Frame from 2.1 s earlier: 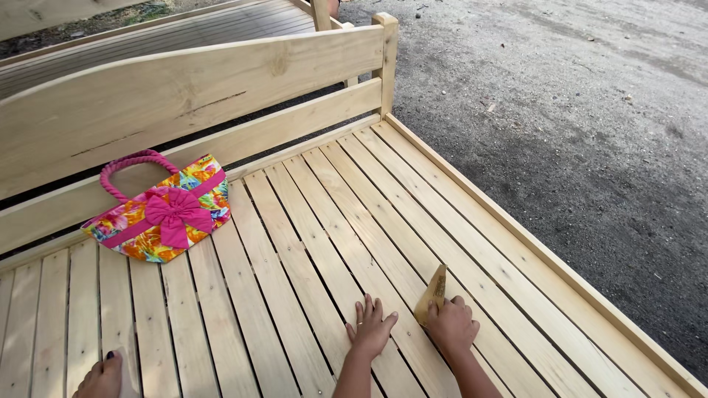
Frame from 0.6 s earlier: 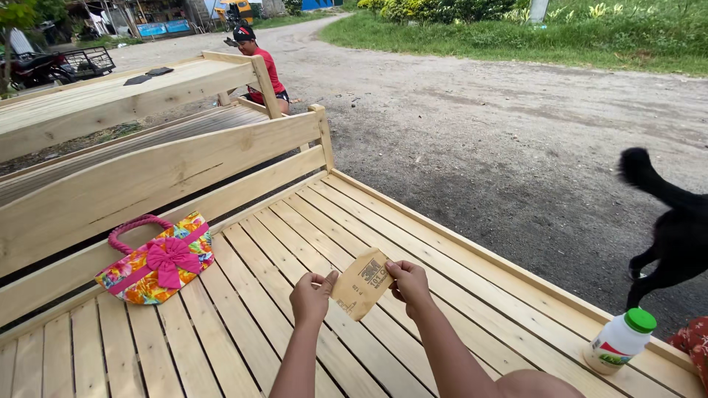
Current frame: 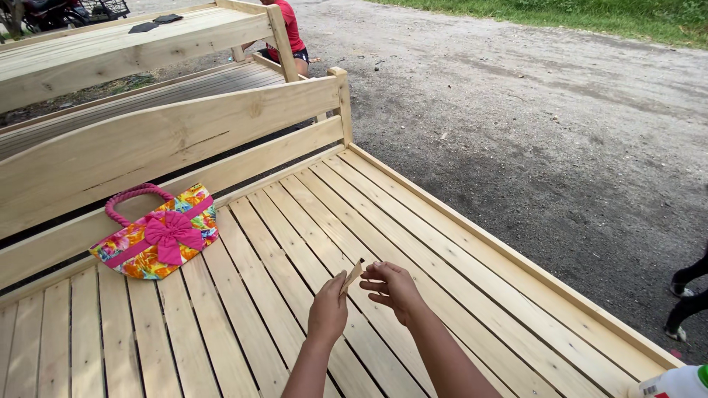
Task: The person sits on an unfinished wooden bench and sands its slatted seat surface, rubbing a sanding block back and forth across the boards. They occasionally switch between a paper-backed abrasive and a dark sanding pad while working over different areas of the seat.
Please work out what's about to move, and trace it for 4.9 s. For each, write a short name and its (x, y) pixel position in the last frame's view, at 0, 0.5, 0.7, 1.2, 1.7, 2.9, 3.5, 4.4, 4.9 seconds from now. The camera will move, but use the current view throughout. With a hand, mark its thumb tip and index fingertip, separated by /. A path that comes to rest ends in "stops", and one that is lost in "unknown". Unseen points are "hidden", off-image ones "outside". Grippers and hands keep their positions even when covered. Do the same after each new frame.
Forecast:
sandpaper sheet with tan back and dark grit side: (352, 276) (307, 369) (287, 331) (308, 303) (297, 279) (272, 351) (283, 316) (293, 329) (287, 316)
left hand: (344, 288)/(343, 270) (328, 379)/(310, 353) (306, 338)/(291, 315) (323, 308)/(316, 291) (313, 283)/(305, 269) (264, 351)/(281, 361) (292, 326)/(289, 325) (296, 337)/(296, 335) (294, 334)/(294, 336)
right hand: (377, 265)/(371, 270) (390, 309)/(395, 302) (378, 314)/(385, 298) (384, 321)/(393, 304) (395, 317)/(393, 310) (383, 314)/(384, 305) stops

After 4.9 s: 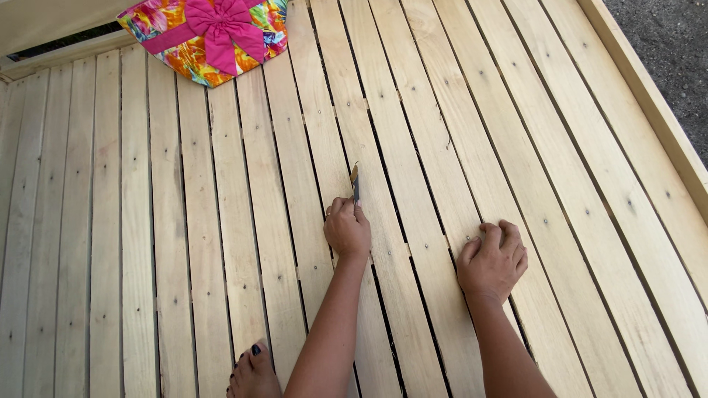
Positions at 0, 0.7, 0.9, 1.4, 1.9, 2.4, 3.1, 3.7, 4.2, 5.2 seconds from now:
sandpaper sheet with tan back and dark grit side: (355, 186) (357, 184) (361, 199) (513, 174) (362, 216) (343, 140) (426, 302) (381, 192) (401, 212) (345, 225)
left hand: (358, 210)/(357, 211) (357, 202)/(355, 200) (362, 215)/(360, 212) (499, 193)/(507, 175) (378, 232)/(374, 206) (367, 144)/(364, 124) (444, 329)/(452, 295) (381, 198)/(384, 210) (378, 180)/(392, 182) (248, 226)/(229, 201)
right hand: (477, 240)/(483, 227) (478, 242)/(484, 229) (478, 240)/(484, 227) (467, 242)/(489, 225) (477, 240)/(485, 228) (474, 242)/(492, 221) (478, 229)/(491, 207) (419, 255)/(432, 223) (461, 214)/(464, 174) (313, 230)/(320, 198)

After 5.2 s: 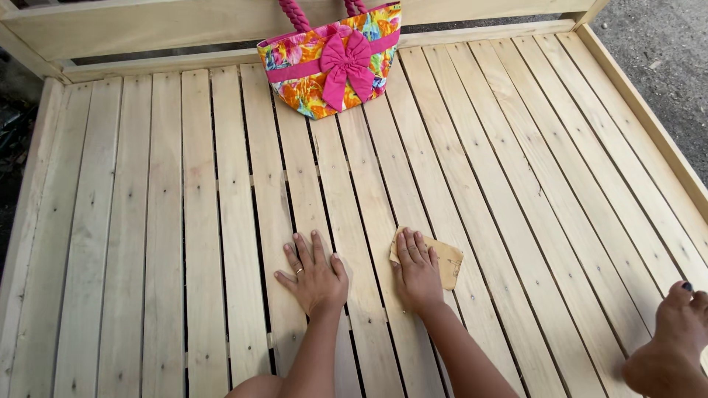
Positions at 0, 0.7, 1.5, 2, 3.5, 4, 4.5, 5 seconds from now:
sandpaper sheet with tan back and dark grit side: (429, 259) (436, 270) (455, 220) (513, 275) (499, 197) (515, 258) (474, 165) (509, 234)
left hand: (333, 257)/(312, 231) (329, 254)/(310, 230) (322, 264)/(302, 239) (373, 238)/(366, 210) (415, 248)/(417, 218) (418, 246)/(419, 216) (416, 246)/(403, 213) (419, 242)/(405, 210)
right hand: (395, 262)/(401, 232) (406, 283)/(401, 253) (422, 217)/(423, 192) (479, 274)/(485, 246) (469, 195)/(469, 175) (482, 262)/(480, 235) (445, 160)/(446, 141) (478, 237)/(475, 213)

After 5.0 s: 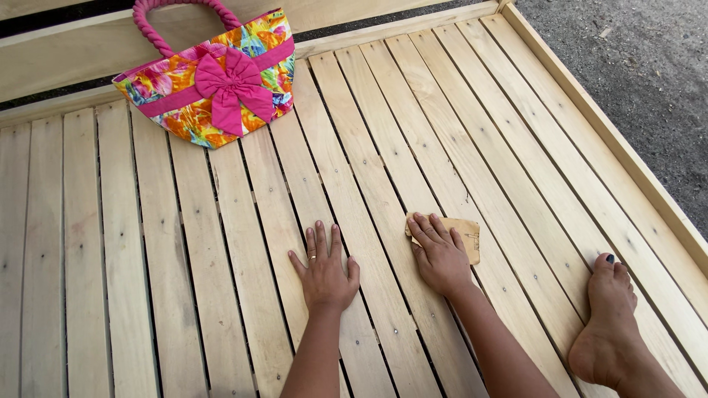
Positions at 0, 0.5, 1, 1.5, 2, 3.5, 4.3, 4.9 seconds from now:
sandpaper sheet with tan back and dark grit side: (446, 238) (422, 175) (423, 158) (433, 157) (434, 158) (429, 164) (380, 228) (353, 234)
left hand: (350, 260)/(333, 226) (349, 262)/(333, 227) (351, 261)/(335, 227) (351, 262)/(335, 226) (351, 261)/(335, 226) (352, 262)/(336, 226) (344, 258)/(323, 227) (326, 252)/(286, 222)
right hand: (414, 245)/(410, 219) (396, 181)/(392, 166) (421, 185)/(409, 167) (409, 186)/(396, 177) (397, 183)/(399, 179) (403, 182)/(432, 155) (369, 250)/(374, 227) (341, 264)/(345, 233)

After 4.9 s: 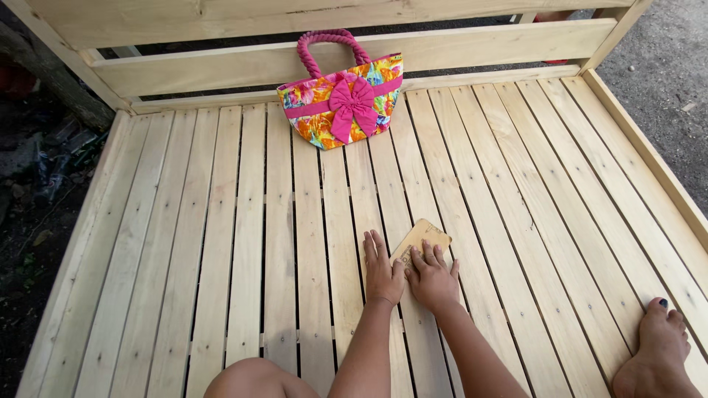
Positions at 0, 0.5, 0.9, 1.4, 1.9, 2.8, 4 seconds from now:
sandpaper sheet with tan back and dark grit side: (420, 245) (407, 308) (402, 336) (343, 307) (345, 324) (352, 305) (314, 327)
left hand: (399, 253)/(370, 222) (395, 312)/(364, 285) (355, 330)/(332, 305) (330, 304)/(330, 300) (307, 313)/(294, 287) (372, 329)/(350, 289) (346, 329)/(324, 298)
right hand: (406, 269)/(413, 245) (388, 344)/(394, 316) (385, 352)/(387, 346) (340, 320)/(344, 304) (329, 326)/(341, 290) (352, 302)/(362, 268) (345, 308)/(360, 277)

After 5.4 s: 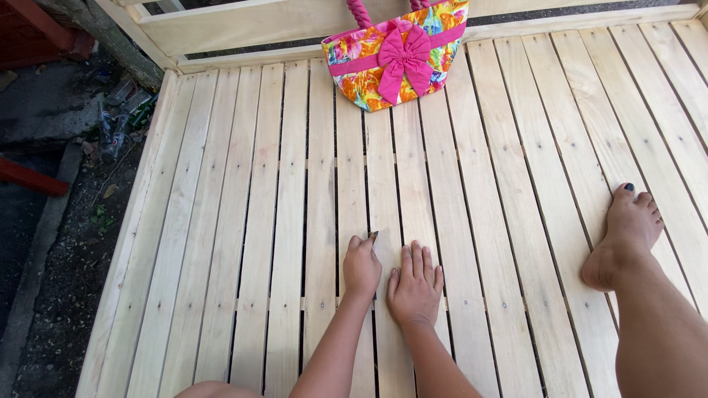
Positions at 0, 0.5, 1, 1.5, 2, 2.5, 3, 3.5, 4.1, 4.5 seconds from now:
sandpaper sheet with tan back and dark grit side: (373, 240) (371, 229) (371, 232) (373, 241) (372, 264) (376, 265) (372, 230) (366, 255) (366, 226) (366, 224)
left hand: (370, 241)/(374, 230) (370, 235)/(371, 225) (370, 224)/(371, 219) (367, 227)/(369, 217) (366, 250)/(370, 236) (369, 261)/(373, 246) (369, 240)/(375, 223) (372, 265)/(368, 256) (369, 239)/(369, 236) (369, 240)/(368, 240)

